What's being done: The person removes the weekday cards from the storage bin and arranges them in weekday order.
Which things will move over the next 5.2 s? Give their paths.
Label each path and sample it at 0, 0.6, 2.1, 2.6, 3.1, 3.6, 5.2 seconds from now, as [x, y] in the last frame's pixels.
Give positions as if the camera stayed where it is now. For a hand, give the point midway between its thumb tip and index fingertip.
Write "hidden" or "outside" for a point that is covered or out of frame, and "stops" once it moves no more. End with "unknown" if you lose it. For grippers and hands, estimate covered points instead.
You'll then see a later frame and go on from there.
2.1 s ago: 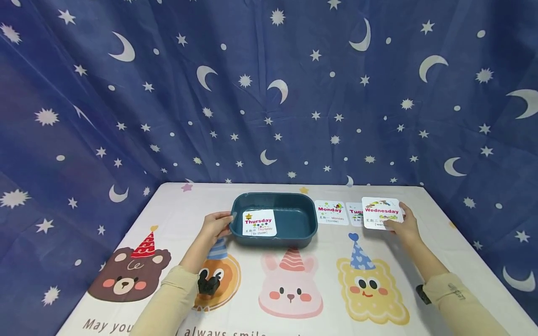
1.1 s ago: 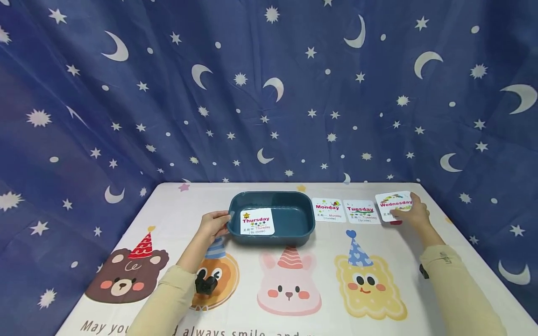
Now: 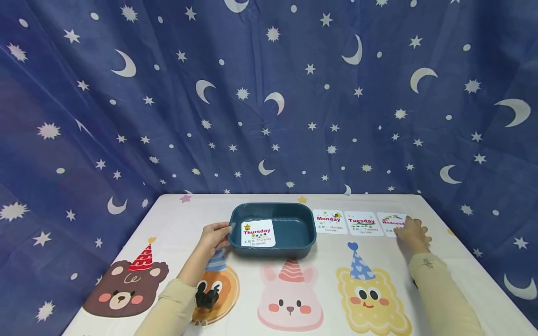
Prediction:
right hand: [402, 225] [399, 216] [312, 208] [287, 220] [280, 228] [276, 227] [265, 228]

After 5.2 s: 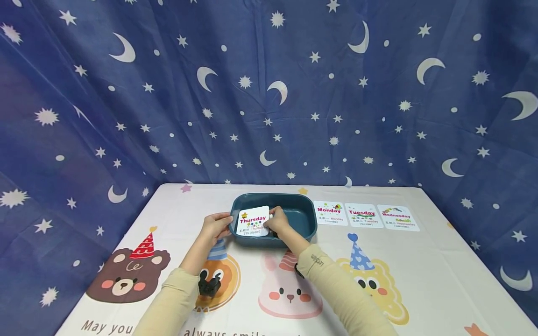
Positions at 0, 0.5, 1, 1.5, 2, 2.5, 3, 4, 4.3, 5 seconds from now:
Thursday card: [253, 221] [255, 219] [254, 217] [256, 212] [259, 211] [266, 211] [279, 214] [318, 231] [328, 237] [340, 242]
right hand: [266, 219] [270, 217] [268, 215] [269, 211] [272, 208] [282, 204] [296, 207] [333, 224] [342, 228] [353, 234]

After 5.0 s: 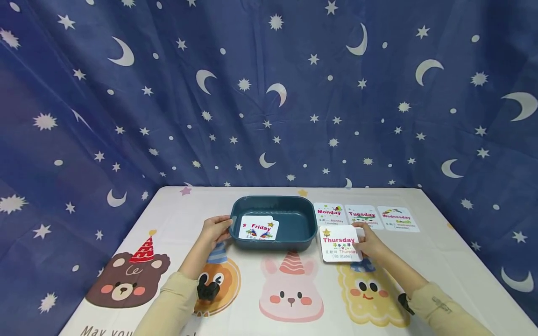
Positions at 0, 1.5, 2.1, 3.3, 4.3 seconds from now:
right hand: [353, 235] [344, 241] [348, 235] [318, 208] [278, 225]

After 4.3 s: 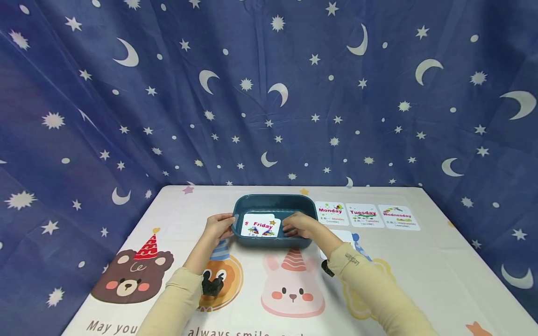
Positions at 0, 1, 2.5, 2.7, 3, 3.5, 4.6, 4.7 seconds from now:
Friday card: [262, 226] [256, 225] hidden [263, 221] [264, 219] [271, 216] [304, 224] [315, 225]

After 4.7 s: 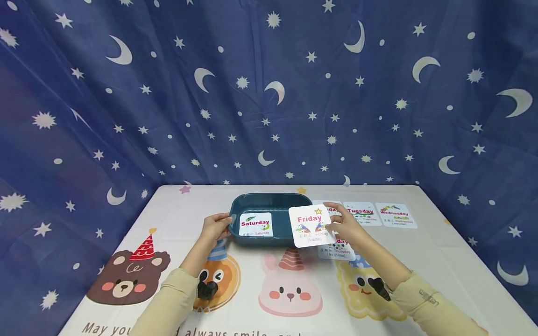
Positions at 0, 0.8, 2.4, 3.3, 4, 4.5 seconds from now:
Friday card: [312, 225] [353, 235] [372, 244] stops
right hand: [324, 215] [364, 227] [379, 240] [373, 225] [340, 215] [317, 209]

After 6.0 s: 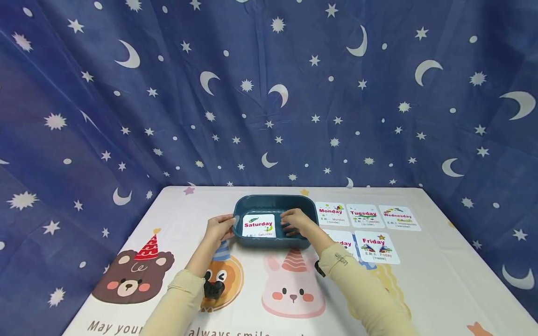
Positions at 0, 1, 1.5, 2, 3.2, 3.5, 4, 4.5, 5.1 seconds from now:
Saturday card: [259, 226] [257, 222] [257, 221] [258, 220] [266, 210] [265, 209] [267, 209] [282, 217] [315, 228]

